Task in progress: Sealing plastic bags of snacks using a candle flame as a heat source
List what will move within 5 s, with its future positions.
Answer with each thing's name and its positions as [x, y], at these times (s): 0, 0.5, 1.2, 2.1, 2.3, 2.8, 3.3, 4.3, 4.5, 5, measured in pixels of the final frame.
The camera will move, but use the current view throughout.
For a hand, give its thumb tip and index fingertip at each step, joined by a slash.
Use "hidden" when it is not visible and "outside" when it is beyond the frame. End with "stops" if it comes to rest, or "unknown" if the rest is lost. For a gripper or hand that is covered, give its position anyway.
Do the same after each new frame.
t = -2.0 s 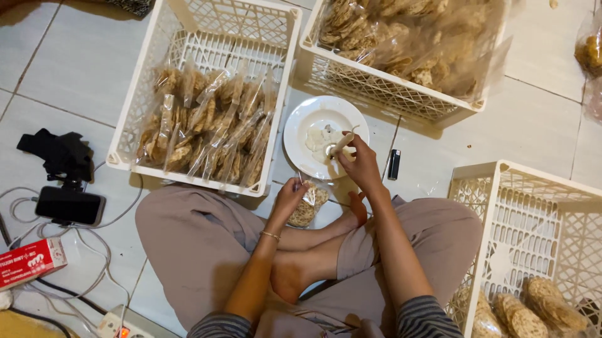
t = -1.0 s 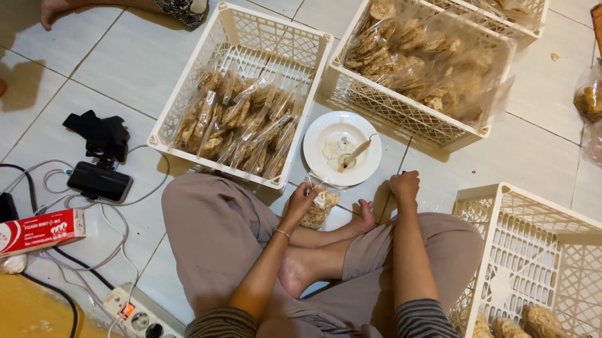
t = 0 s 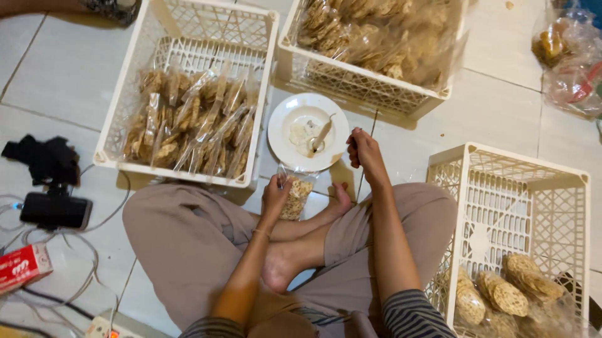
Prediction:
black lighter: [354, 146] [358, 122] [357, 120] [357, 129] [359, 126] [355, 126] [346, 125] stops
right hand: [356, 130]/[348, 141] [339, 118]/[340, 119] [338, 119]/[340, 120] [352, 116]/[343, 128] [349, 119]/[343, 128] [349, 105]/[347, 131] [340, 113]/[342, 135] [341, 119]/[342, 137] stops

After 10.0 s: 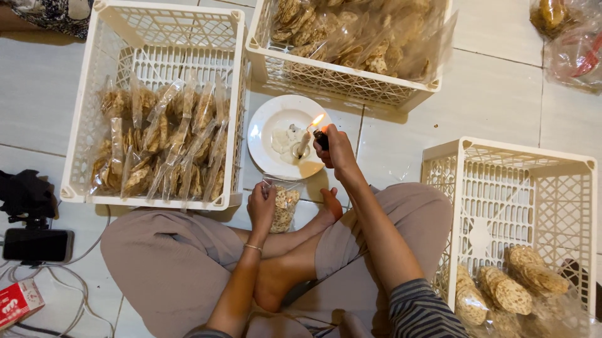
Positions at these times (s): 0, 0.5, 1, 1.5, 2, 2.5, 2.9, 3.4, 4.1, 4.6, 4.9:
black lighter: [322, 141] [321, 144] [337, 137] [356, 140] [344, 150] hidden hidden hidden hidden hidden hidden
right hand: [322, 131]/[318, 150] [321, 135]/[318, 153] [345, 118]/[329, 144] [354, 144]/[360, 144] [351, 111]/[334, 99] [327, 99]/[304, 91] [323, 103]/[298, 99] [322, 105]/[298, 100] [324, 107]/[302, 98] [342, 111]/[322, 98] [345, 112]/[324, 99]

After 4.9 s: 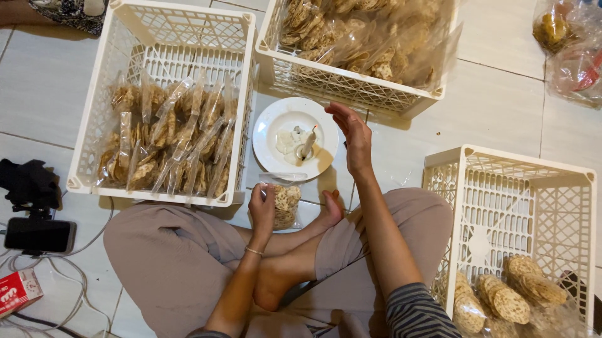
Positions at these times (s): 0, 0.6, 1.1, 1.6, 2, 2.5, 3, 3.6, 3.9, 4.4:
black lighter: hidden hidden [348, 148] [355, 127] [342, 149] [327, 155] [318, 157] stops
right hand: [352, 116]/[332, 103] [348, 117]/[328, 103] [344, 158]/[357, 147] [352, 129]/[350, 121] [346, 124]/[332, 157] [324, 136]/[323, 160] [318, 140]/[316, 160] stops

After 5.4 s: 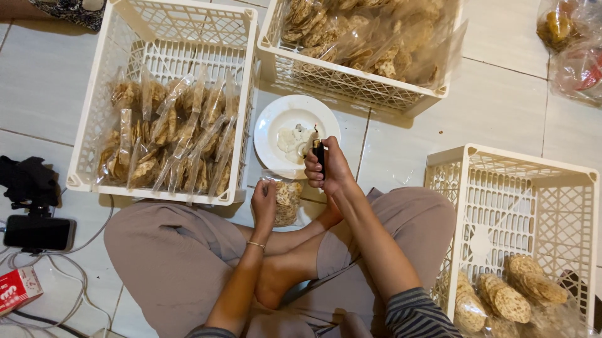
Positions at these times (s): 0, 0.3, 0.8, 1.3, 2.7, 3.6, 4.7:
black lighter: [318, 155] [319, 154] [318, 154] [319, 154] [379, 160] stops
clear bag of round chips: [287, 199] [287, 199] [287, 199] [287, 199] [305, 189] [314, 177] [320, 173]
left hand: [272, 182]/[274, 193] [273, 182]/[274, 191] [273, 182]/[274, 189] [273, 182]/[274, 189] [289, 169]/[290, 176] [298, 156]/[301, 164] [311, 156]/[306, 153]
right hand: [320, 139]/[317, 158] [320, 140]/[316, 156] [321, 139]/[316, 156] [321, 140]/[316, 157] [335, 159]/[328, 162] [335, 145]/[334, 153] [344, 140]/[342, 146]

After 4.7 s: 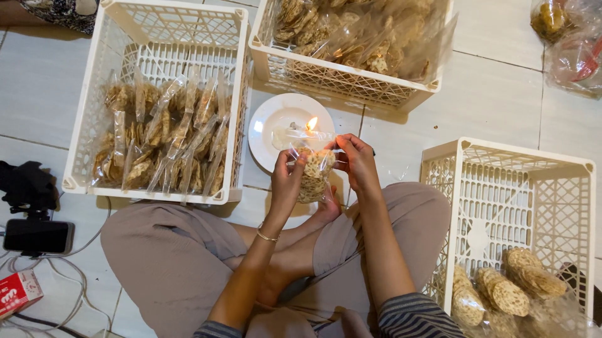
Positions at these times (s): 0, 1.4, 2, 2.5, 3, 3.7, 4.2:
clear bag of round chips: [313, 172] [322, 173] [330, 174] [334, 175] [336, 178] [313, 188] [302, 187]
left hand: [304, 155]/[300, 152] [316, 155]/[312, 155] [322, 155]/[317, 155] [327, 156]/[321, 156] [327, 164]/[323, 161] [300, 178]/[298, 169] [284, 166]/[290, 170]
right hand: [337, 138]/[334, 144] [349, 138]/[345, 145] [354, 140]/[351, 146] [358, 140]/[355, 146] [363, 143]/[356, 149] [319, 166]/[319, 166] [306, 172]/[305, 163]

